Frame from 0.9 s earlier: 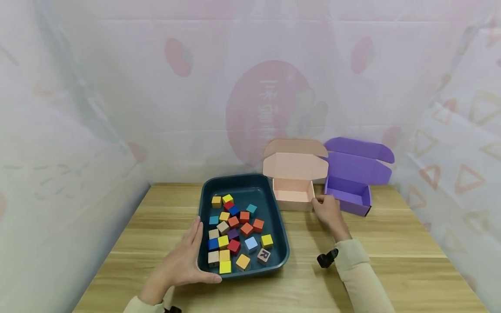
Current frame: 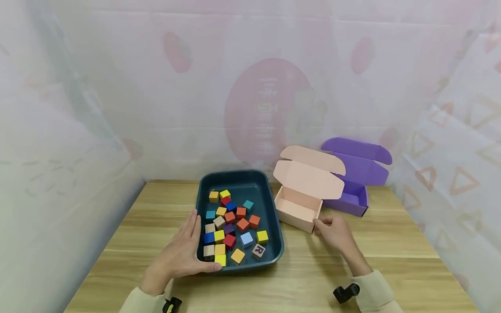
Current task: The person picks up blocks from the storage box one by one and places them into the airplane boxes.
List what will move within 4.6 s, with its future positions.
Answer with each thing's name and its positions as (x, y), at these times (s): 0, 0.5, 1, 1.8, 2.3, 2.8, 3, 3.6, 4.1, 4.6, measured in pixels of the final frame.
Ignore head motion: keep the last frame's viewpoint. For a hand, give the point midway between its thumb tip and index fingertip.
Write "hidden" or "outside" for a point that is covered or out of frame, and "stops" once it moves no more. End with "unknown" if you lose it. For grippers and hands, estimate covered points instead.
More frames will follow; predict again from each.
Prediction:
pink cardboard mailer box: (302, 196) (303, 196) (306, 198) (314, 205) (312, 206) (315, 212) stops
right hand: (308, 221) (314, 204) (313, 208) (308, 222) (306, 222) (308, 234) (307, 236) (305, 256) (270, 245) (254, 249)

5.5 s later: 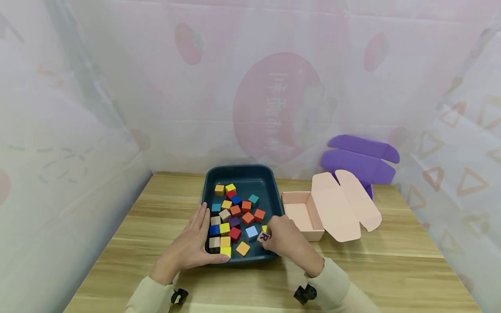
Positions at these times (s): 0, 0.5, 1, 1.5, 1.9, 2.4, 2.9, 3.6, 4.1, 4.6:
wooden block with letter R: (264, 238) (277, 213) (292, 199) (289, 202) stops
right hand: (258, 243) (271, 217) (283, 203) (282, 208) (281, 208) (281, 209) (281, 204) (265, 213) (258, 230) (258, 231)

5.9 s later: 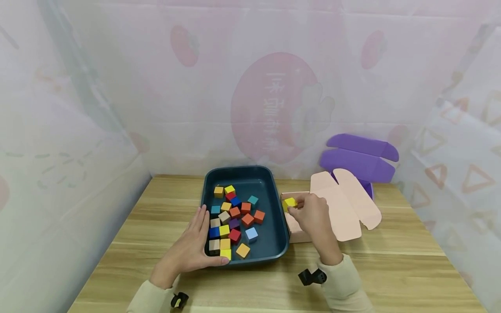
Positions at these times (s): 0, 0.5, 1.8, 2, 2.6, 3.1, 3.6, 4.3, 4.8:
right hand: (283, 206) (287, 212) (281, 216) (281, 215) (273, 207) (255, 219) (248, 230) (246, 234) (250, 229)

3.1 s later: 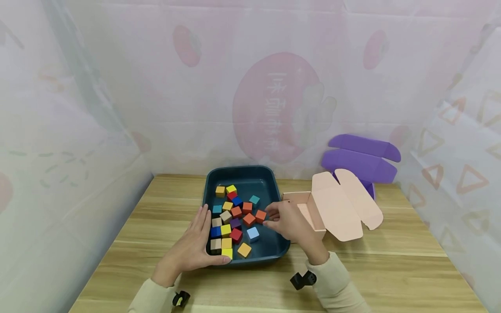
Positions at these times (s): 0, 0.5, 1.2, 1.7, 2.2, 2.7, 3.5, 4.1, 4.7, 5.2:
light blue block: (253, 234) (253, 234) (252, 234) (256, 228) (277, 211) (295, 212) (292, 220) stops
right hand: (257, 218) (249, 229) (247, 234) (252, 229) (272, 213) (291, 214) (287, 223) (288, 221) (288, 218) (282, 209)

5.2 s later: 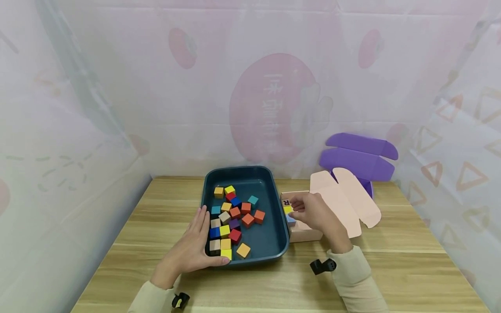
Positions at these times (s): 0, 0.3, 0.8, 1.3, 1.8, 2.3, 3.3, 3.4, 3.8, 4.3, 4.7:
light orange block: (243, 250) (243, 250) (243, 250) (243, 250) (243, 250) (245, 247) (277, 217) (280, 215) (292, 213) (296, 218) (294, 221)
right hand: (281, 208) (273, 214) (255, 229) (240, 245) (237, 252) (239, 248) (271, 220) (274, 219) (286, 216) (291, 221) (288, 224)

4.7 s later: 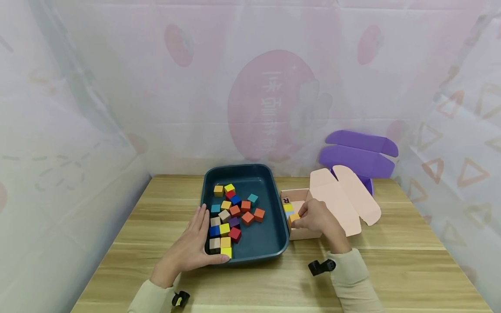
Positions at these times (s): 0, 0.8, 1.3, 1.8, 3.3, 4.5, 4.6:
red-orange block: (259, 215) (259, 215) (259, 215) (259, 215) (258, 213) (273, 198) (278, 196)
right hand: (288, 223) (289, 225) (288, 225) (287, 217) (254, 217) (268, 202) (273, 199)

